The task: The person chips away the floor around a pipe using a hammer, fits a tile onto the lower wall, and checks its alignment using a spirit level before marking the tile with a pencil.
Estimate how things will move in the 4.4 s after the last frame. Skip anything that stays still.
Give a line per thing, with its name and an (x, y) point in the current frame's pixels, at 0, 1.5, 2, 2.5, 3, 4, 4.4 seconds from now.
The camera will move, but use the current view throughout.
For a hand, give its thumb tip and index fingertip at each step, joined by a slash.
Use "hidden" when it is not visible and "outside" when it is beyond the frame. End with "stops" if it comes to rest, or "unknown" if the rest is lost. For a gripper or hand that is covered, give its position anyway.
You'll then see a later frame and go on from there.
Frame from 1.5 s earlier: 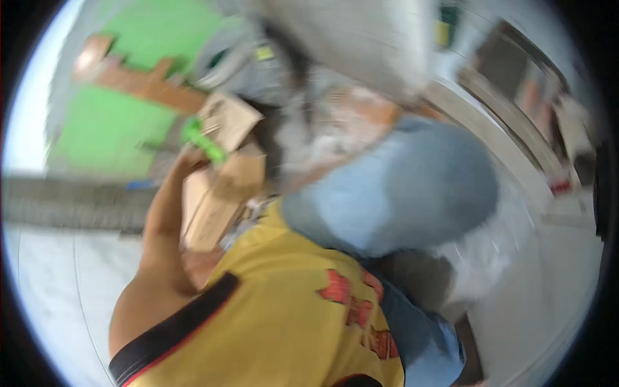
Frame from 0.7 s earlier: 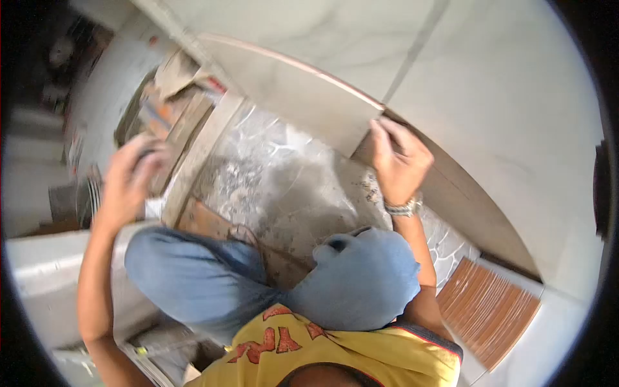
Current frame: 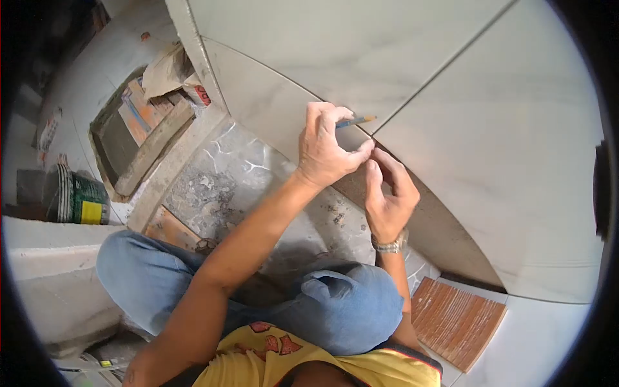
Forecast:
white marble-pattern tile: (276, 108) (263, 98) (268, 99) (271, 98) (273, 99) (282, 114) (285, 107)
blue pencil: (354, 121) (225, 118) (234, 115) (230, 115) (239, 129) (368, 183) (367, 166)
left hand: (366, 142)/(349, 112) (356, 133)/(342, 103) (360, 135)/(347, 103) (363, 130)/(352, 99) (369, 134)/(360, 105) (364, 141)/(336, 106) (363, 140)/(338, 107)
right hand: (372, 163)/(378, 150) (232, 115)/(231, 113) (239, 120)/(240, 118) (235, 119)/(238, 115) (233, 121)/(237, 121) (362, 178)/(363, 164) (358, 163)/(358, 151)

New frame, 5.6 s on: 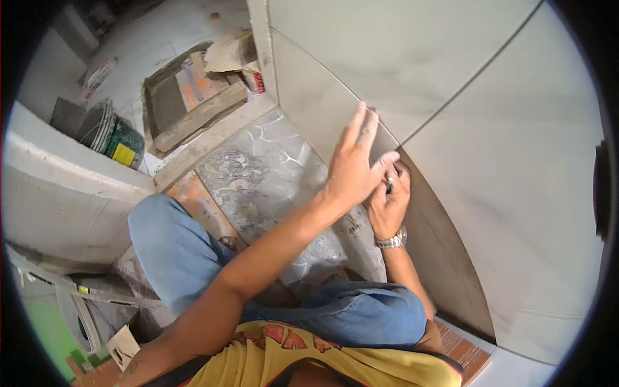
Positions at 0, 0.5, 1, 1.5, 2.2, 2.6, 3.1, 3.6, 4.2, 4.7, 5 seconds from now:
white marble-pattern tile: (319, 108) (309, 119) (348, 122) (339, 120) (343, 133) (337, 137) (348, 128) (351, 121) (352, 125) (331, 126) (313, 115)
silver spirit level: (82, 289) (82, 289) (79, 300) (171, 38) (371, 121) (364, 129) (296, 43) (272, 10) (270, 26) (170, 50) (56, 217)
left hand: (392, 158)/(371, 115) (59, 240)/(42, 229) (57, 281)/(57, 288) (153, 13)/outside (444, 51)/(424, 24) (440, 54)/(421, 26) outside outside outside (134, 2)/(132, 2) (18, 185)/(16, 181)

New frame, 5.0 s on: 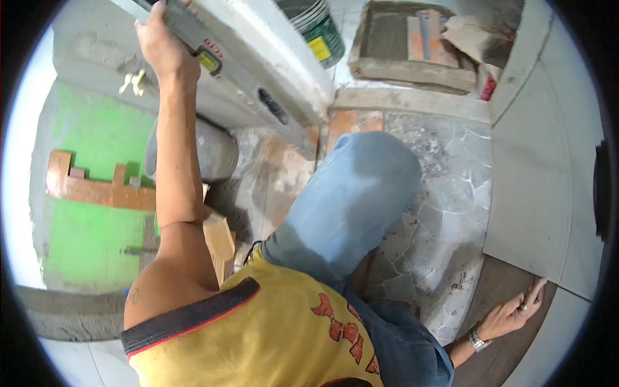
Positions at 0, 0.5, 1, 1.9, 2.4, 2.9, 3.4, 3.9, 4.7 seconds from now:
white marble-pattern tile: (530, 179) (530, 180) (539, 219) (548, 212) (537, 213) (536, 215) (538, 213) (538, 212) (542, 202)
blue pencil: (527, 302) (523, 304) (517, 306) (519, 294) (490, 239) (493, 224) (492, 235) (493, 229) (495, 125)
silver spirit level: (211, 58) (161, 109) (198, 139) stops
left hand: (170, 3)/outside (165, 95)/(144, 98) (185, 60)/(168, 59) (536, 278)/(540, 268) (497, 232)/(496, 227) (500, 222)/(498, 216) (499, 232)/(497, 228) (499, 230)/(498, 224) (499, 127)/(497, 123)

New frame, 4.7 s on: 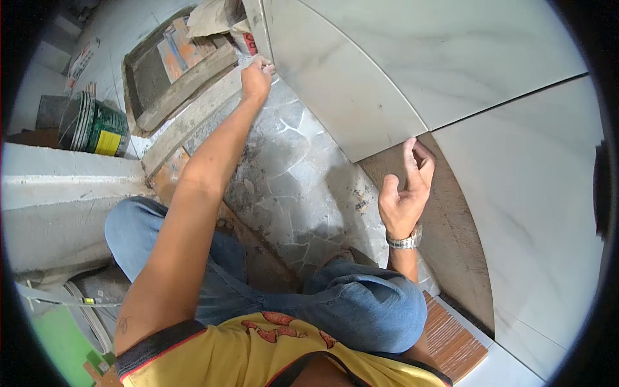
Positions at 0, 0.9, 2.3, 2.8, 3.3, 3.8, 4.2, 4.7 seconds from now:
white marble-pattern tile: (339, 89) (344, 84) (366, 99) (383, 124) (349, 112) (339, 120) (343, 120) (344, 103)
silver spirit level: (87, 302) (87, 302) hidden (376, 64) (386, 91) (373, 109) (369, 120) (392, 72)

